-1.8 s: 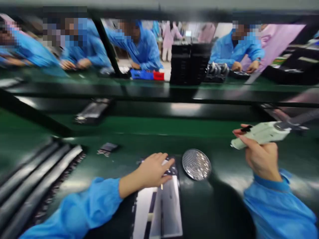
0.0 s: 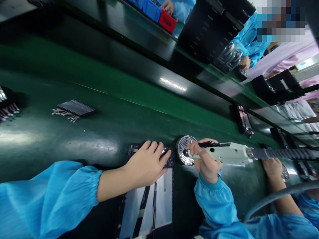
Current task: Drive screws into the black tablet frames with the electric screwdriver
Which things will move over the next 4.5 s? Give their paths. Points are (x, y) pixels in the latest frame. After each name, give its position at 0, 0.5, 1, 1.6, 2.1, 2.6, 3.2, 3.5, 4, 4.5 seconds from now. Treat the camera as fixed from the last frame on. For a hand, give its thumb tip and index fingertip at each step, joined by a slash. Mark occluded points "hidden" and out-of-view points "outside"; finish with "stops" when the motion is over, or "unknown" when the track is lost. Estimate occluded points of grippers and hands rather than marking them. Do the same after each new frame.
white electric screwdriver: (227, 153) (232, 155) (224, 152) (223, 149) (236, 156) (229, 155) (229, 155) (254, 173) (224, 167) (223, 167)
black tablet frame: (149, 194) (147, 195) (144, 195) (147, 194) (149, 193) (149, 194) (149, 193) (145, 195) (142, 194) (141, 194)
right hand: (197, 147)/(202, 143) (195, 148)/(201, 140) (190, 146)/(195, 139) (187, 145)/(191, 141) (206, 150)/(212, 144) (201, 149)/(206, 144) (201, 149)/(206, 144) (208, 159)/(214, 150) (186, 156)/(187, 149) (185, 158)/(187, 150)

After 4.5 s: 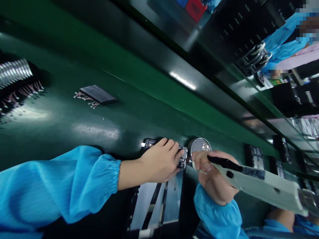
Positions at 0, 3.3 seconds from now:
black tablet frame: (159, 191) (173, 77)
left hand: (180, 169)/(182, 150) outside

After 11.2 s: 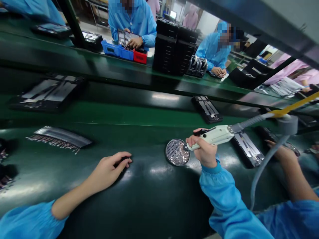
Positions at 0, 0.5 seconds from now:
white electric screwdriver: (213, 136) (202, 137)
left hand: (129, 159)/(130, 155) (135, 156)/(136, 154)
right hand: (194, 138)/(197, 133) (186, 139)/(188, 134)

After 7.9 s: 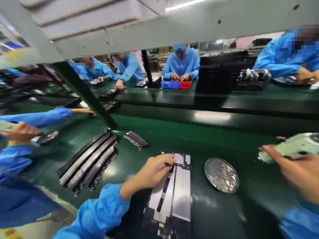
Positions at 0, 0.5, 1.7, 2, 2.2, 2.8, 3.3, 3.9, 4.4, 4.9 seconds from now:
white electric screwdriver: hidden (295, 147) (296, 146) (296, 145) (290, 146) (223, 154) (211, 153) (210, 152) (214, 153) (240, 158)
black tablet frame: (169, 196) (168, 192) (169, 191) (169, 193) (178, 206) (178, 210) (178, 210) (179, 211) (178, 209) (177, 206)
left hand: (168, 167)/(174, 165) (186, 152)/(188, 149) (185, 166)/(191, 162) (184, 172)/(188, 158) (190, 181)/(192, 165) (194, 191)/(196, 175) (195, 190)/(195, 174) (195, 190)/(195, 174) (194, 190)/(194, 174) (194, 191)/(196, 176)

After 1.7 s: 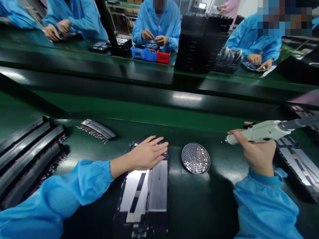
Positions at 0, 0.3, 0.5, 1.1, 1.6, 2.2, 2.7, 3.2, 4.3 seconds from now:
white electric screwdriver: (261, 132) (262, 132) (260, 133) (207, 153) (194, 152) (193, 151) (196, 150) (221, 152) (214, 153)
black tablet frame: (145, 187) (145, 188) (155, 198) (155, 204) (155, 205) (155, 205) (155, 204) (154, 201) (154, 204)
left hand: (162, 157)/(169, 150) (161, 162)/(165, 147) (167, 170)/(170, 154) (171, 181)/(173, 164) (172, 181)/(172, 164) (172, 181)/(172, 163) (171, 181)/(171, 163) (171, 181)/(173, 165) (172, 182)/(172, 163)

